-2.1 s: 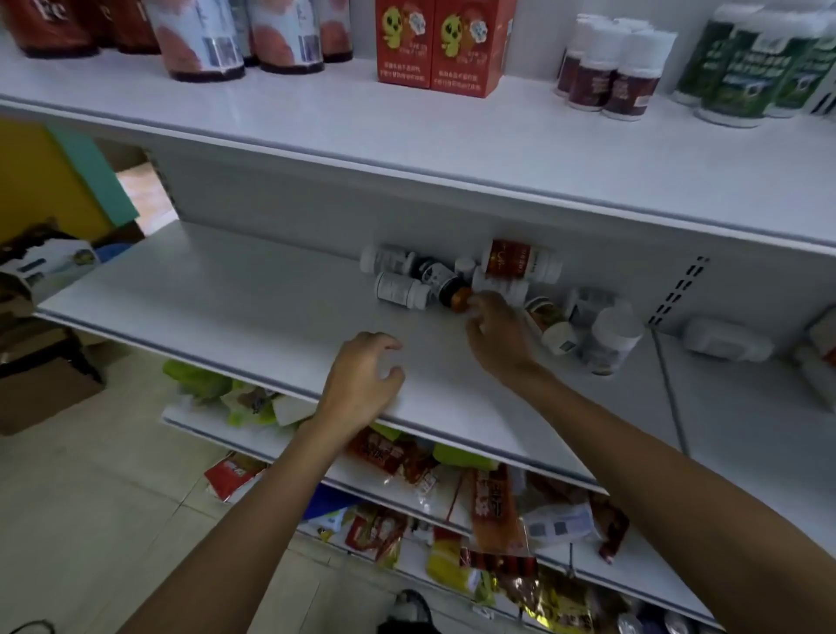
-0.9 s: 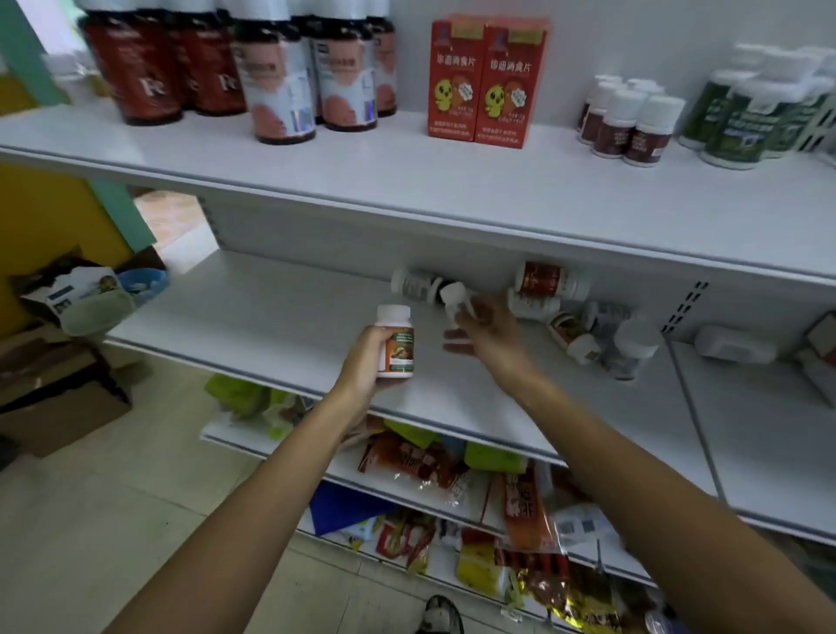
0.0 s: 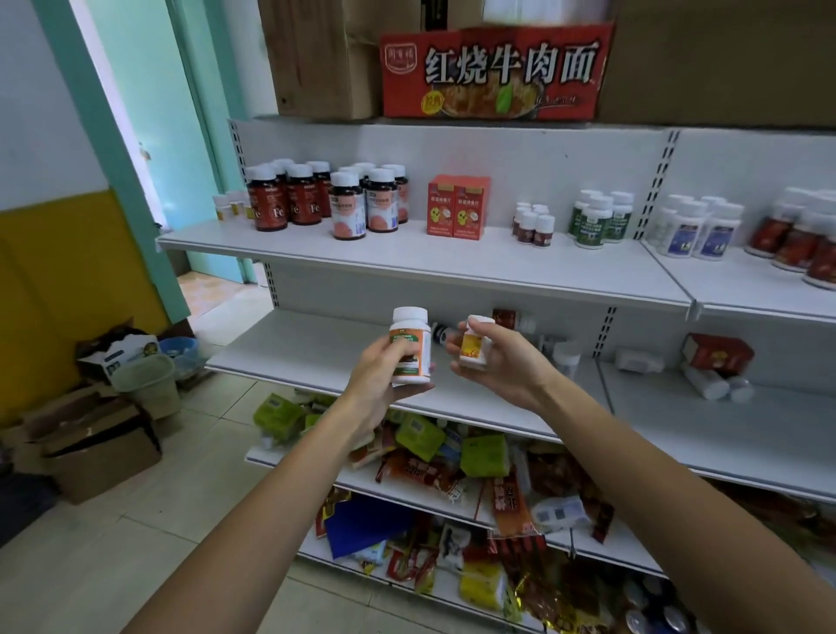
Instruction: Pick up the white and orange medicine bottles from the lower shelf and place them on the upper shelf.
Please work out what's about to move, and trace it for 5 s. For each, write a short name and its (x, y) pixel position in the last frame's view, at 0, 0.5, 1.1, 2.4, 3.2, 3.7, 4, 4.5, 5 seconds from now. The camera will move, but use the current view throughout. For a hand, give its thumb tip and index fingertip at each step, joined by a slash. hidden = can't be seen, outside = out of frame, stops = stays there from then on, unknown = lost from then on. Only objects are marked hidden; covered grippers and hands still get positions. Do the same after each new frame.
white bottle with orange and green label: (410, 345) (258, 324) (170, 248) (308, 221) outside outside outside outside outside
small white bottle with yellow label: (475, 340) (329, 314) (210, 216) (184, 194) hidden hidden hidden hidden hidden
left hand: (417, 346)/(421, 340) (278, 318)/(254, 287) (193, 248)/(178, 235) (314, 247)/(321, 233) (771, 396)/(785, 392) outside outside outside outside
right hand: (464, 321)/(457, 329) (332, 299)/(324, 292) (209, 228)/(203, 206) (304, 213)/(317, 202) outside outside outside outside outside

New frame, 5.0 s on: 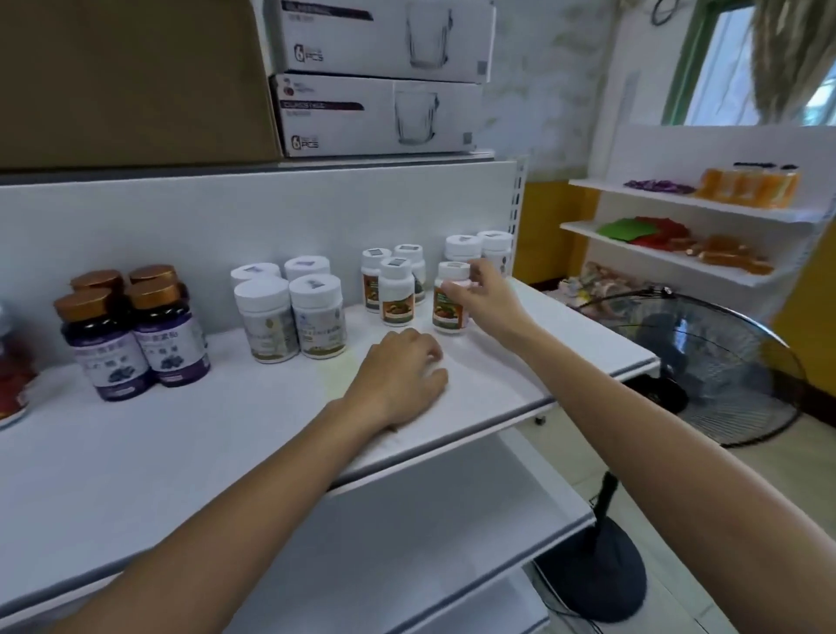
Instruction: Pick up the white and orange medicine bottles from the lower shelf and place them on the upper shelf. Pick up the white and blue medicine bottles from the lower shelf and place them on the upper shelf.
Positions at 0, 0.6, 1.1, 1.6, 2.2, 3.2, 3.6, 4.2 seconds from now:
white bottle with orange and green label: (451, 297) (430, 285) (434, 290) (434, 290) hidden hidden hidden hidden
red medicine box with yellow cartoon: (68, 536) (68, 536) (68, 536) (68, 536) (68, 536) (22, 556) outside hidden
white bottle with blue label: (69, 583) (69, 583) (69, 583) (69, 583) (69, 583) (62, 587) outside hidden
left hand: (446, 362)/(442, 346) (431, 369)/(429, 350) (348, 511)/(341, 480) outside outside (75, 593)/(58, 578) outside unknown
right hand: (441, 282)/(455, 265) (428, 293)/(440, 270) (381, 379)/(372, 331) outside outside/(102, 624) outside/(72, 517) outside unknown

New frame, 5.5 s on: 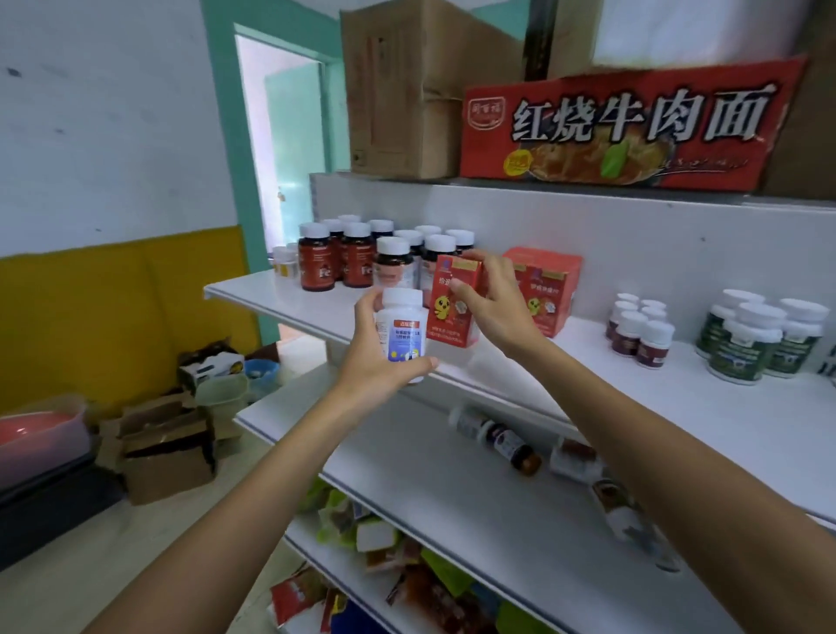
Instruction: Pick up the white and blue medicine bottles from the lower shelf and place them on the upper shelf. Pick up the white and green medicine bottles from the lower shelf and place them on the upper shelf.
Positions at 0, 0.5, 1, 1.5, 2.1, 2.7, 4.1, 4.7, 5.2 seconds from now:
red medicine box with yellow cartoon: (453, 301) (494, 298) stops
white bottle with blue label: (401, 332) (447, 314) (576, 322) outside outside stops
white bottle with blue label: (792, 559) (792, 559) (792, 559) (792, 559) (792, 559) (792, 559) (797, 560) outside (742, 596)
left hand: (437, 358)/(393, 291) (465, 344)/(451, 307) (593, 359)/(587, 320) outside outside outside (801, 584)/(786, 542) (766, 627)/outside outside/(791, 626)
right hand: (454, 278)/(461, 254) (495, 298)/(509, 256) (555, 310)/(577, 291) outside outside outside outside outside outside

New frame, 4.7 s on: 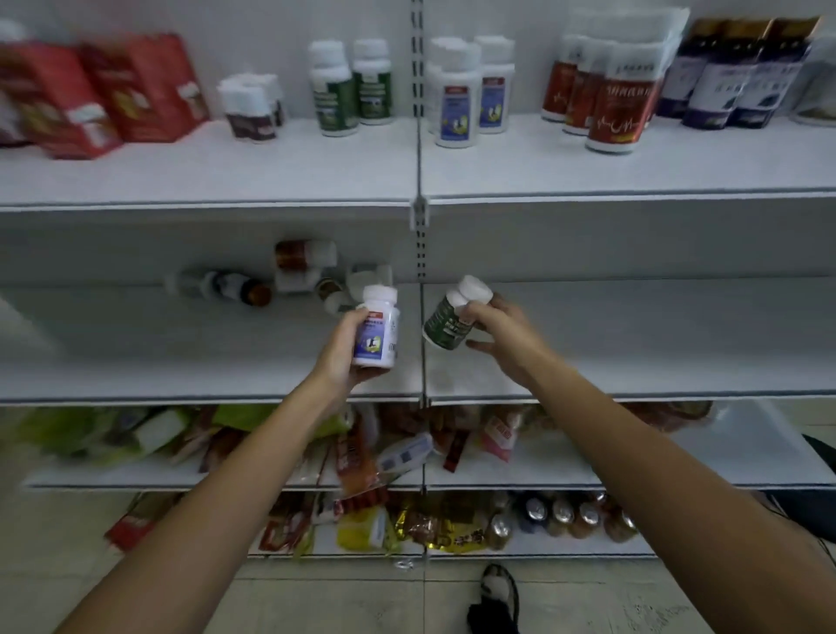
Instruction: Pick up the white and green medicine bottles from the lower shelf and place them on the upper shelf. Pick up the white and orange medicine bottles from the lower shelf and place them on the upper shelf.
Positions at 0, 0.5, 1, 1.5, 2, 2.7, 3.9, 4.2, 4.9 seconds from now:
white bottle with green label: (456, 314) (340, 246) (341, 157) (373, 110) (367, 93) stops
white bottle with blue label: (376, 327) (210, 268) (197, 162) (252, 102) (285, 89) (424, 109) (501, 99) stops
left hand: (369, 313)/(388, 324) (249, 279)/(226, 269) (249, 207)/(191, 150) (291, 132)/(251, 90) (326, 116)/(284, 88) (430, 156)/(411, 103) (446, 183)/(433, 193) (398, 236)/(398, 208) (226, 399)/(224, 357)
right hand: (455, 312)/(458, 295) (322, 197)/(313, 198) (323, 122)/(327, 81) (353, 111)/(369, 48) (358, 107)/(360, 46) (398, 99)/(431, 16) (498, 107)/(542, 13) (475, 139)/(484, 79) (317, 353)/(340, 328)

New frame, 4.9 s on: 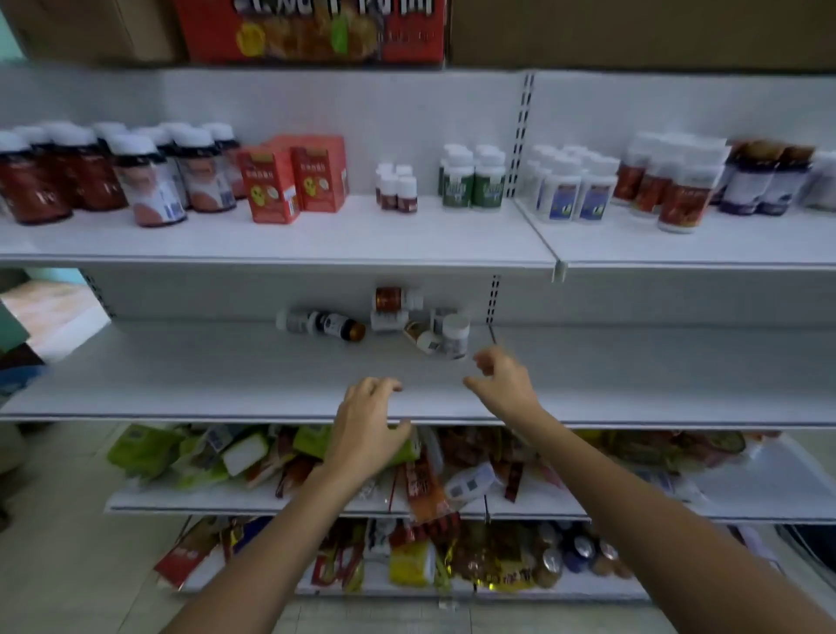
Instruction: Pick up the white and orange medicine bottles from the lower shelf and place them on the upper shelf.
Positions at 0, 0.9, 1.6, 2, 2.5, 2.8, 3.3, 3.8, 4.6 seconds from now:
white bottle with orange and green label: (421, 336) (425, 343) (380, 410) (530, 404) outside outside outside outside outside
wide white jar with pale gold label: (455, 336) (456, 336) (465, 394) (647, 408) outside outside outside outside outside
left hand: (410, 405)/(401, 374) (414, 348)/(421, 323) (416, 398)/(404, 393) (556, 414)/(542, 382) outside outside outside outside outside
right hand: (464, 374)/(474, 356) (444, 343)/(459, 329) (447, 378)/(444, 376) (657, 374)/(641, 356) outside outside outside outside outside

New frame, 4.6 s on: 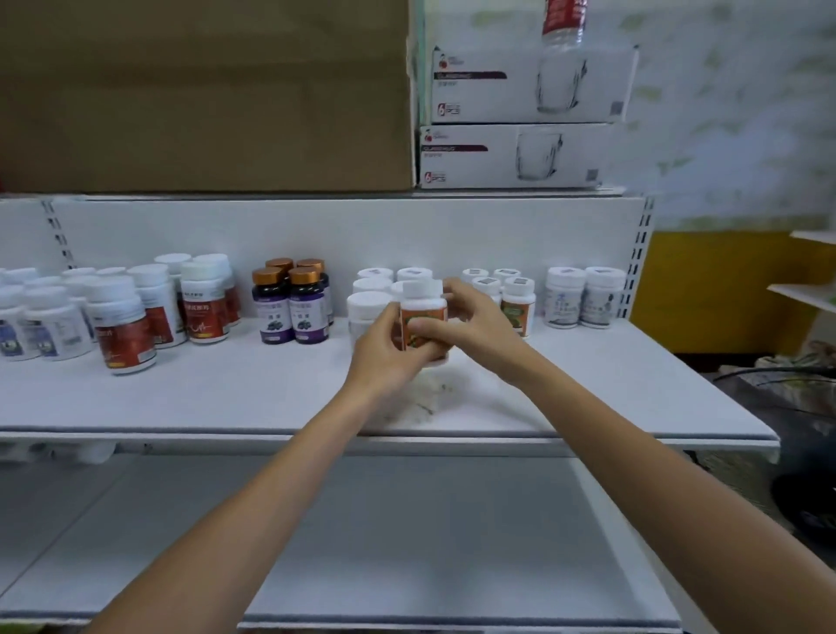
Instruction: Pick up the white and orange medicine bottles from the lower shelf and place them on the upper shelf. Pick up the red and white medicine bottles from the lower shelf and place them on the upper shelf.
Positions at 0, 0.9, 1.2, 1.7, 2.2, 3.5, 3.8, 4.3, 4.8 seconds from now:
white bottle with orange and green label: (423, 319) (498, 321) stops
white bottle with red label: (16, 424) (16, 424) (16, 424) (16, 424) (16, 424) outside outside outside outside
white jar with grey label: (91, 444) (91, 444) (91, 444) (91, 444) (91, 444) (60, 470) outside outside outside
left hand: (450, 335)/(432, 309) (442, 377)/(443, 359) (231, 429)/(244, 393) outside outside outside outside outside outside
right hand: (407, 324)/(415, 299) (488, 318)/(505, 266) (305, 327)/(316, 262) outside outside (25, 479)/(63, 451) outside outside outside

